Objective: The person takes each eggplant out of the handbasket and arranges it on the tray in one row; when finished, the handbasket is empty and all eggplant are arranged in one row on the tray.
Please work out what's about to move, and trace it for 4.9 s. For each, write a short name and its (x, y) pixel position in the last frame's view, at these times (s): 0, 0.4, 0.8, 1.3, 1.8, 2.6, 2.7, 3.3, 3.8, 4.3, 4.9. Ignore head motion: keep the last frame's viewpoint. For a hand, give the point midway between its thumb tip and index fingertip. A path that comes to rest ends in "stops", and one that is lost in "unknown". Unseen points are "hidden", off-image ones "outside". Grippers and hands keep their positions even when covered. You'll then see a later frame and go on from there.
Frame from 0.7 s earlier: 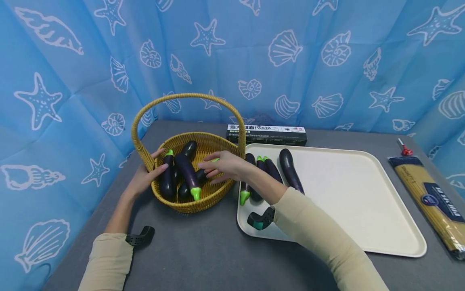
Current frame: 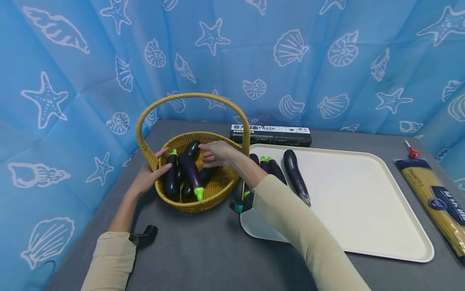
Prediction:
long eggplant with purple stem: (191, 151) (191, 151) (190, 152) (190, 151) (190, 149) (194, 149) (195, 147) (204, 130) (203, 155) (234, 175) (286, 173)
right hand: (206, 146) (204, 144) (202, 143) (199, 145) (197, 146) (201, 137) (203, 133) (215, 109) (210, 127) (237, 147) (289, 148)

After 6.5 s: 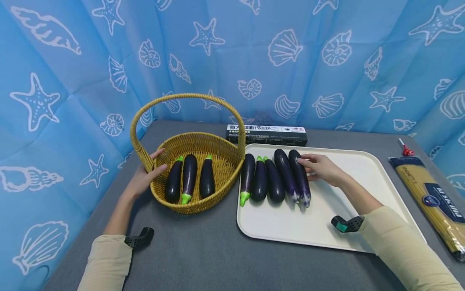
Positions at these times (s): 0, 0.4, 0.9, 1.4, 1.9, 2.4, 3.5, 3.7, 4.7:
right hand: (303, 158) (304, 158) (315, 149) (309, 147) (277, 149) (239, 152) (210, 158) (212, 160) (202, 176)

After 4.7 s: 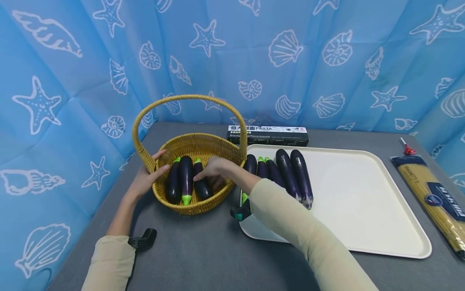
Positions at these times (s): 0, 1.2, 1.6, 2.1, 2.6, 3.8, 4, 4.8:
plump eggplant with green stem: (201, 180) (220, 160) (235, 172) (265, 173) (297, 168) (321, 178) stops
right hand: (204, 177) (226, 149) (240, 161) (271, 163) (301, 159) (322, 169) stops

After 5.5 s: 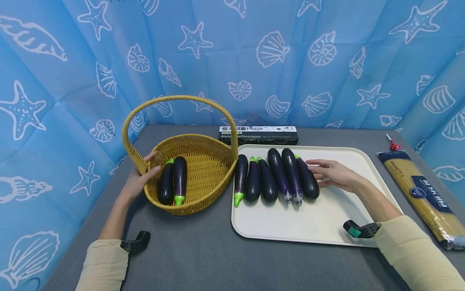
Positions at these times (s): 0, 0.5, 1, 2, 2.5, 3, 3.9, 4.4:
right hand: (313, 165) (318, 153) (300, 148) (233, 154) (213, 153) (198, 158) (184, 171) (184, 172)

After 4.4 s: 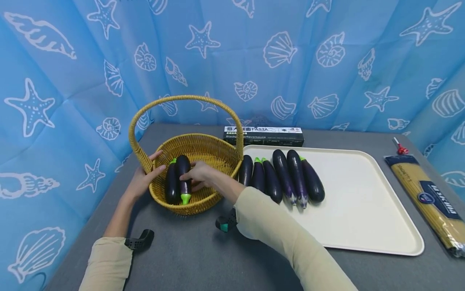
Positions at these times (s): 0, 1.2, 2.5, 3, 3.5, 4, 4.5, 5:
purple eggplant with green stem: (185, 177) (214, 168) (285, 177) (313, 174) (327, 174) (323, 176) (322, 178) (321, 180)
right hand: (189, 172) (223, 159) (294, 168) (322, 166) (336, 166) (334, 168) (331, 171) (329, 170)

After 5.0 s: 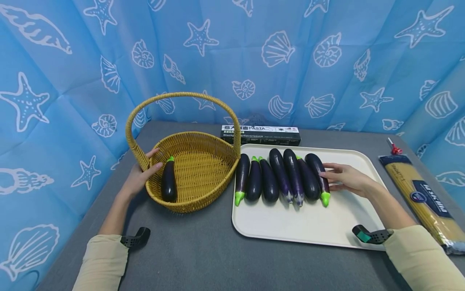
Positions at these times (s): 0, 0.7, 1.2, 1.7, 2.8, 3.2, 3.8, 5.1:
right hand: (325, 169) (337, 160) (328, 150) (290, 149) (208, 159) (192, 166) (177, 174) (175, 175)

